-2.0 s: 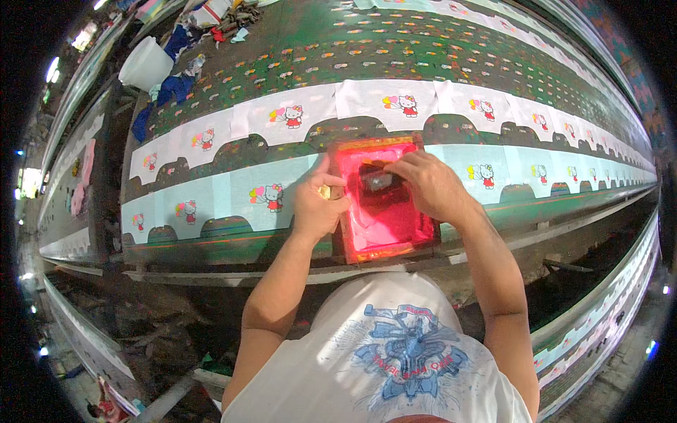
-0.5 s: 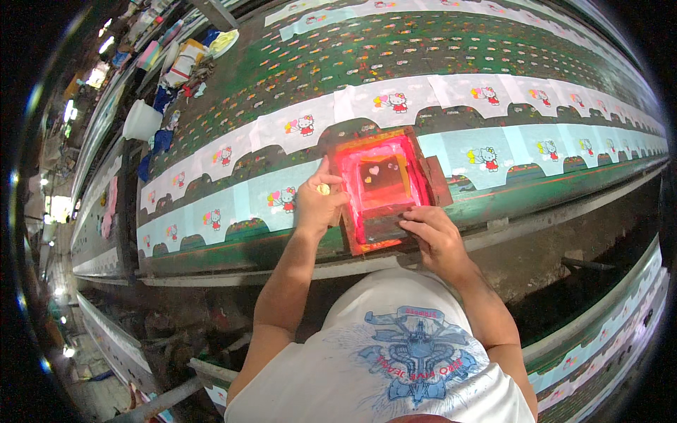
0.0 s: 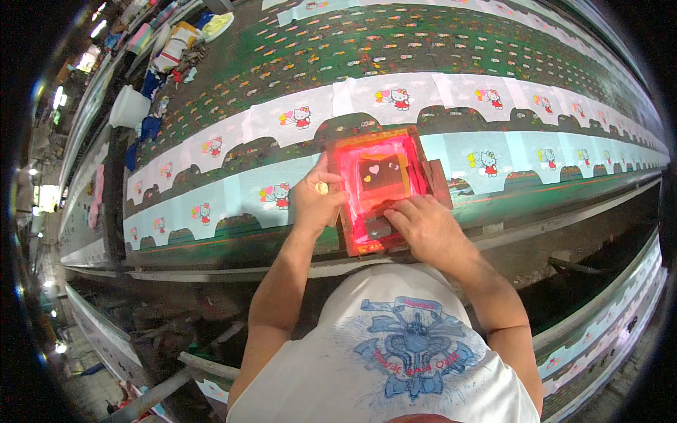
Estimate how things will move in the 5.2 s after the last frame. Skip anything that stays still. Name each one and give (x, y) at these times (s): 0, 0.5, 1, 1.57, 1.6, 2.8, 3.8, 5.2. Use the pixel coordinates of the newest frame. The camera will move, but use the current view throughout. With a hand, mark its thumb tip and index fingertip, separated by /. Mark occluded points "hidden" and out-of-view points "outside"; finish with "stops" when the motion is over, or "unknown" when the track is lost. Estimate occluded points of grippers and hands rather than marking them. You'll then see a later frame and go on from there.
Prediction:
wooden screen-printing frame with pink ink: (382, 190) (387, 193) (384, 193) (447, 182) (454, 181) (480, 178) (478, 178) (539, 168)
small dark squeegee: (385, 225) (380, 173) (385, 225) (455, 219) (462, 218) (488, 179) (488, 210) (551, 193)
left hand: (346, 191)/(340, 182) (352, 196)/(346, 186) (350, 195)/(344, 185) (407, 184)/(406, 176) (414, 183)/(412, 174) (448, 177)/(445, 167) (440, 177)/(439, 169) (518, 166)/(517, 159)
right hand: (406, 230)/(391, 213) (404, 177)/(381, 161) (408, 235)/(385, 214) (477, 233)/(474, 216) (483, 232)/(480, 215) (509, 181)/(494, 172) (501, 220)/(492, 201) (560, 198)/(554, 185)

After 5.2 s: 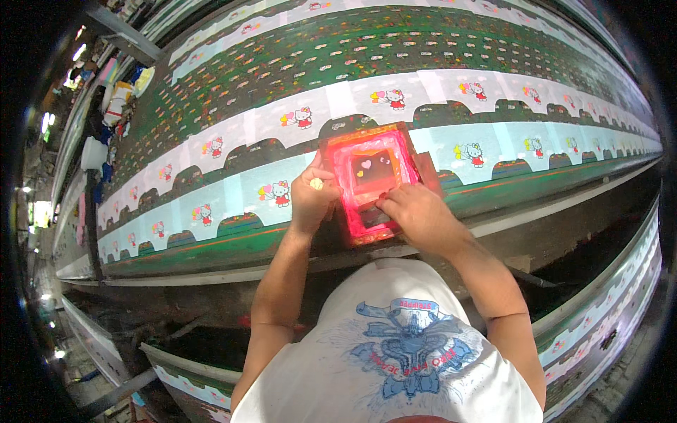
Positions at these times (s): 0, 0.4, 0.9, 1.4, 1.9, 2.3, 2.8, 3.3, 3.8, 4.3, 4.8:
wooden screen-printing frame with pink ink: (376, 183) (379, 186) (378, 188) (385, 177) (464, 168) (469, 167) (464, 167) (468, 168) (469, 165) (523, 158) (537, 158)
small dark squeegee: (380, 215) (372, 158) (378, 209) (390, 219) (472, 203) (478, 202) (476, 185) (468, 163) (477, 201) (531, 189) (548, 181)
left hand: (339, 185)/(334, 179) (345, 186)/(338, 180) (347, 190)/(339, 181) (350, 186)/(344, 177) (429, 167)/(424, 159) (430, 170)/(425, 157) (434, 169)/(428, 159) (443, 170)/(439, 161) (438, 171)/(434, 162) (498, 159)/(496, 151) (509, 159)/(506, 148)
right hand: (400, 220)/(384, 204) (397, 160)/(377, 149) (398, 219)/(379, 197) (413, 233)/(406, 214) (491, 216)/(485, 201) (494, 216)/(489, 201) (494, 188)/(480, 174) (486, 174)/(472, 158) (495, 211)/(486, 195) (540, 200)/(541, 185) (558, 192)/(555, 179)

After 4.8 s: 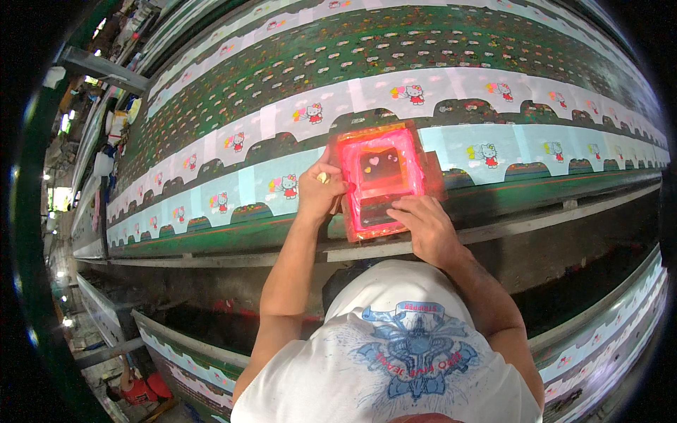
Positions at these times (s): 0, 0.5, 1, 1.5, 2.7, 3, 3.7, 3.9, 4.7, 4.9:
wooden screen-printing frame with pink ink: (381, 182) (385, 182) (389, 184) (382, 182) (477, 169) (480, 169) (481, 171) (477, 171) (527, 161) (548, 159)
small dark squeegee: (381, 214) (385, 191) (384, 180) (385, 214) (486, 199) (489, 185) (484, 160) (483, 183) (534, 194) (554, 190)
left hand: (349, 184)/(339, 173) (356, 183)/(345, 173) (358, 186)/(350, 178) (354, 184)/(347, 176) (447, 171)/(440, 162) (450, 171)/(443, 162) (448, 172)/(443, 169) (447, 171)/(442, 169) (496, 159)/(495, 153) (521, 158)/(520, 151)
right hand: (409, 226)/(394, 211) (407, 194)/(391, 184) (402, 186)/(383, 170) (406, 224)/(385, 206) (499, 207)/(488, 189) (506, 190)/(495, 181) (494, 168)/(482, 153) (495, 188)/(483, 174) (543, 207)/(543, 189) (565, 201)/(562, 187)

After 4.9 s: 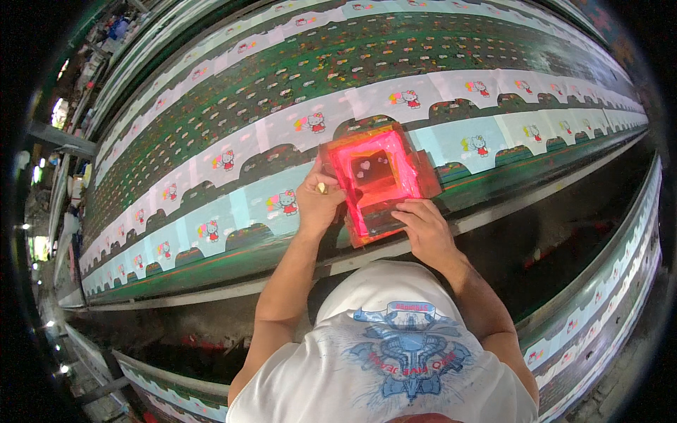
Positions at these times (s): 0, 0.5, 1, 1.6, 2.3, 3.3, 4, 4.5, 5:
wooden screen-printing frame with pink ink: (376, 183) (386, 184) (391, 184) (390, 187) (438, 166) (467, 161) (473, 162) (474, 159) (524, 143)
small dark squeegee: (384, 220) (395, 221) (384, 166) (393, 217) (446, 203) (481, 182) (474, 166) (485, 188) (534, 165)
left hand: (344, 189)/(335, 185) (353, 191)/(342, 185) (359, 191)/(348, 185) (357, 194)/(350, 191) (406, 172)/(401, 166) (441, 166)/(436, 159) (445, 167)/(442, 161) (446, 166)/(443, 161) (500, 149)/(500, 143)
right hand: (408, 228)/(395, 214) (413, 224)/(395, 210) (404, 168)/(384, 159) (409, 223)/(391, 206) (462, 210)/(456, 194) (495, 183)/(487, 176) (489, 171)/(474, 157) (497, 195)/(487, 179) (545, 172)/(540, 160)

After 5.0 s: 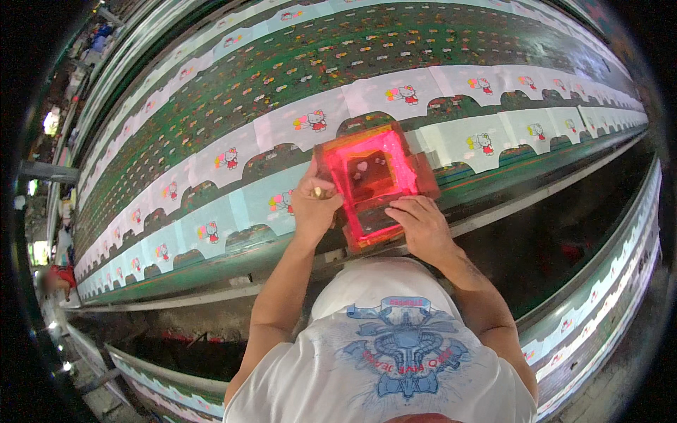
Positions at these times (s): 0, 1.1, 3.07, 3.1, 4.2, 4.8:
wooden screen-printing frame with pink ink: (370, 186) (394, 184) (399, 187) (400, 187) (472, 160) (472, 158)
small dark squeegee: (379, 218) (407, 225) (392, 168) (394, 170) (478, 190) (490, 188)
left hand: (339, 195)/(330, 191) (359, 193)/(349, 187) (368, 193)/(358, 191) (368, 193)/(359, 191) (442, 162)/(437, 157) (447, 164)/(442, 154)
right hand: (403, 225)/(389, 211) (423, 225)/(411, 206) (414, 168)/(394, 154) (416, 175)/(395, 161) (494, 198)/(497, 190) (500, 193)/(494, 180)

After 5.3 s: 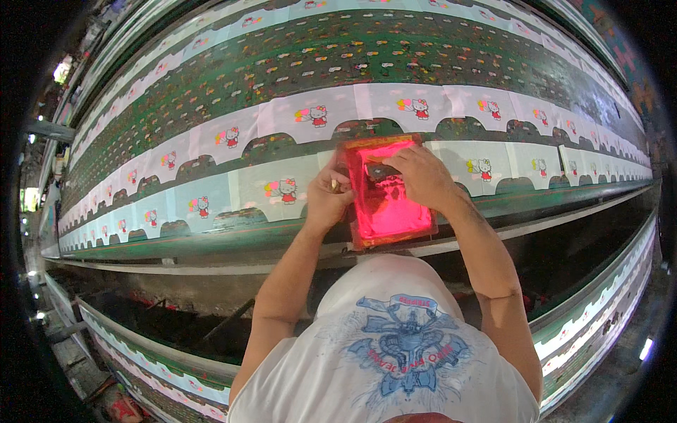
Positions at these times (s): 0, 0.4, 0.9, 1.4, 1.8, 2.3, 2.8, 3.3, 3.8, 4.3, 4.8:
wooden screen-printing frame with pink ink: (387, 191) (389, 191) (388, 191) (422, 186) (474, 180) (467, 181) (472, 181) (473, 183) (474, 180) (525, 176) (537, 177)
small dark squeegee: (385, 170) (385, 171) (389, 223) (425, 220) (480, 212) (480, 214) (476, 169) (477, 191) (483, 209) (531, 202) (543, 200)
left hand: (354, 191)/(347, 182) (357, 190)/(349, 183) (355, 191)/(348, 183) (389, 187)/(384, 180) (441, 180)/(437, 172) (441, 183)/(436, 173) (445, 180)/(441, 172) (447, 180)/(439, 158) (444, 179)/(440, 167) (500, 173)/(498, 162) (514, 175)/(512, 163)
right hand: (406, 176)/(386, 162) (404, 183)/(386, 163) (406, 234)/(389, 214) (439, 230)/(440, 217) (491, 220)/(493, 212) (489, 221)/(484, 209) (490, 175)/(478, 164) (489, 200)/(478, 183) (492, 220)/(490, 204) (542, 211)/(541, 200) (551, 210)/(551, 199)

